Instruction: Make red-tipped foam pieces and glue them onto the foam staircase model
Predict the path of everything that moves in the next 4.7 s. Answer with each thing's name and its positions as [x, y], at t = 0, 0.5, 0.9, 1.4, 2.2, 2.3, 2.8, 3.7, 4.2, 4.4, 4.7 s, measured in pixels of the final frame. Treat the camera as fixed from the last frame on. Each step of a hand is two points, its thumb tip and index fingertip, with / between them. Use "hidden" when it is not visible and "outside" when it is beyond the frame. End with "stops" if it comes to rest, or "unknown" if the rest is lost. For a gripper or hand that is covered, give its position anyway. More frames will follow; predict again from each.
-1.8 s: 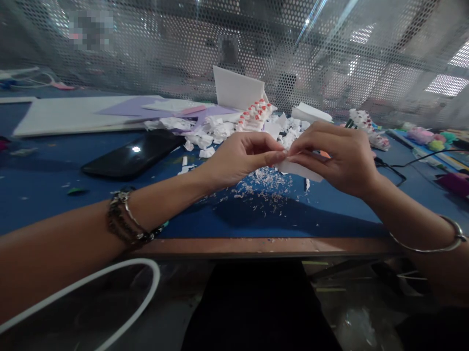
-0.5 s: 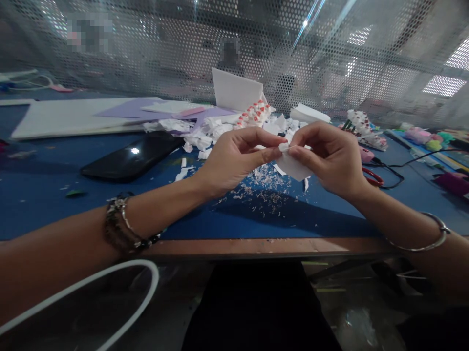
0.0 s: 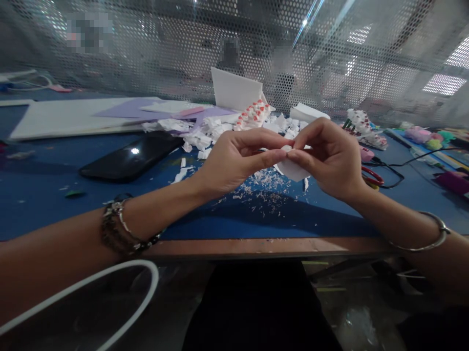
small white foam piece: [292, 165] [284, 156] [288, 161] [289, 158] [289, 161] [290, 161] [289, 156] [285, 158] [283, 163] [284, 164] [288, 165]
left hand: [286, 157]/[295, 147] [282, 149]/[279, 147] [288, 157]/[283, 157] [290, 160]/[291, 149] [285, 152]/[288, 146] [286, 153]/[292, 146] [286, 150]/[285, 147] [284, 154]/[284, 153] [284, 158]/[283, 157] stops
right hand: [288, 155]/[298, 153] [291, 159]/[283, 155] [288, 160]/[285, 160] [289, 151]/[294, 158] [286, 151]/[292, 154] [289, 149]/[293, 153] [295, 148]/[297, 144] [294, 158]/[281, 160] [294, 166]/[283, 164] [292, 166]/[286, 165] [289, 156]/[289, 161]

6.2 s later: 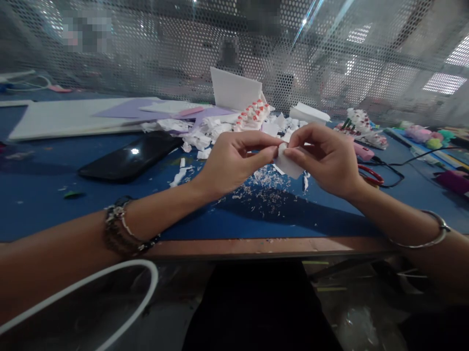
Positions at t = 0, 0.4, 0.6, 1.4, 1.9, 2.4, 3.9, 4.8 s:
left hand: [284, 152]/[288, 151] [285, 158]/[288, 154] [281, 146]/[285, 149] [285, 157]/[286, 154] [285, 159]/[294, 151] [282, 151]/[289, 149] [283, 149]/[288, 150] [285, 159]/[291, 162]
right hand: [287, 153]/[289, 152] [285, 161]/[294, 154] [286, 163]/[283, 144] [292, 153]/[287, 154] [287, 151]/[292, 151] [290, 156]/[293, 157] [287, 163]/[282, 150] [290, 153]/[294, 156]

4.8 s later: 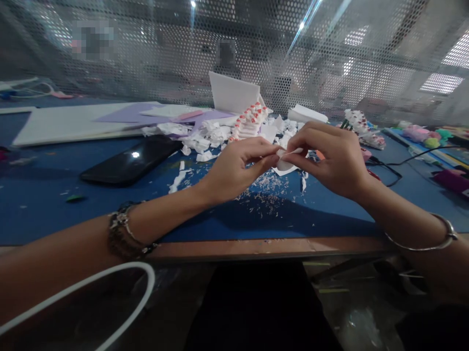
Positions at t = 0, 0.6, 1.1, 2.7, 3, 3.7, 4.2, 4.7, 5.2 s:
small white foam piece: [282, 159] [281, 154] [280, 153] [273, 147] [268, 142] [265, 137] [265, 141] [265, 141] [268, 137]
pink hot glue gun: [366, 155] hidden hidden hidden [360, 108] [320, 93] [315, 99] [315, 99] [323, 89]
left hand: [282, 160]/[288, 164] [276, 156]/[291, 156] [277, 153]/[284, 149] [273, 158]/[275, 146] [267, 152]/[266, 141] [263, 145]/[266, 139] [262, 146]/[269, 140] [262, 146]/[267, 140] [264, 145]/[265, 138]

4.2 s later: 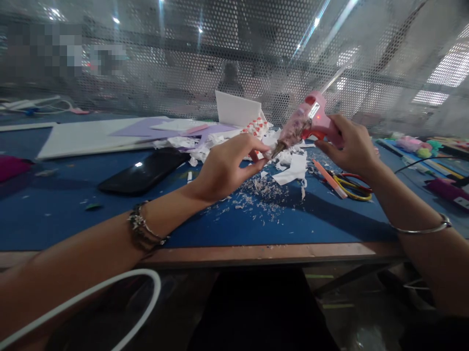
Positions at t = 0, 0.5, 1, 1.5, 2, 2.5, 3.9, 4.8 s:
small white foam piece: [267, 155] [267, 155] [269, 152] [269, 156] [273, 163] [281, 167] stops
pink hot glue gun: [310, 118] [310, 118] [317, 110] [337, 137] [352, 158] stops
left hand: [264, 159]/[271, 155] [264, 159]/[269, 154] [266, 159]/[268, 153] [269, 163]/[268, 158] [276, 170]/[273, 166] [277, 174]/[280, 171] [275, 176]/[275, 173] [280, 176]/[273, 165]
right hand: [313, 144]/[320, 131] [314, 143]/[324, 137] [319, 134]/[337, 130] unknown

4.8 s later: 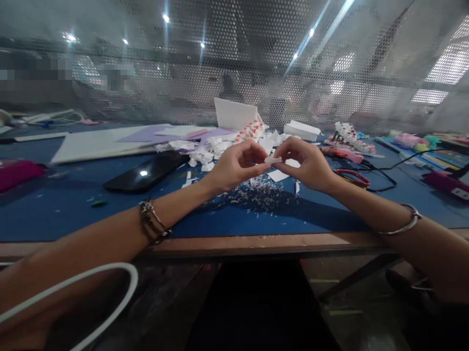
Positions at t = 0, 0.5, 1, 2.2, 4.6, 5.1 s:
small white foam piece: [272, 160] [270, 166] [270, 166] [266, 167] [263, 155] [263, 156]
scissors with yellow and red handles: [348, 176] [348, 176] [348, 176] [348, 176] [338, 164] [330, 148]
left hand: [271, 168]/[265, 159] [269, 167]/[264, 163] [270, 169]/[266, 164] [264, 155]/[260, 164] [267, 159]/[264, 155] [263, 153]/[264, 155]
right hand: [274, 166]/[276, 161] [273, 170]/[275, 168] [273, 172]/[275, 170] [273, 169]/[272, 168] [333, 155]/[332, 150] [333, 147]/[341, 148]

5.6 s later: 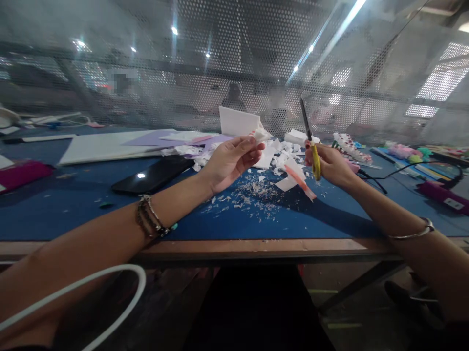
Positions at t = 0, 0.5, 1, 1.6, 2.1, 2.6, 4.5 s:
small white foam piece: [259, 137] [262, 136] [265, 148] [267, 149] [265, 152] [264, 152] [262, 194]
scissors with yellow and red handles: [313, 148] [298, 165] [292, 173] [294, 172] [291, 174] [291, 175] [341, 184]
left hand: [254, 139]/[256, 143] [255, 139]/[258, 145] [264, 149]/[267, 155] [272, 152]/[270, 158] [269, 156]/[268, 158] [268, 157]/[266, 160] [265, 198]/[265, 199]
right hand: [304, 152]/[308, 164] [287, 179]/[301, 169] [283, 188]/[292, 181] [283, 183]/[302, 188] [281, 185]/[296, 187] [281, 180]/[300, 190] unknown

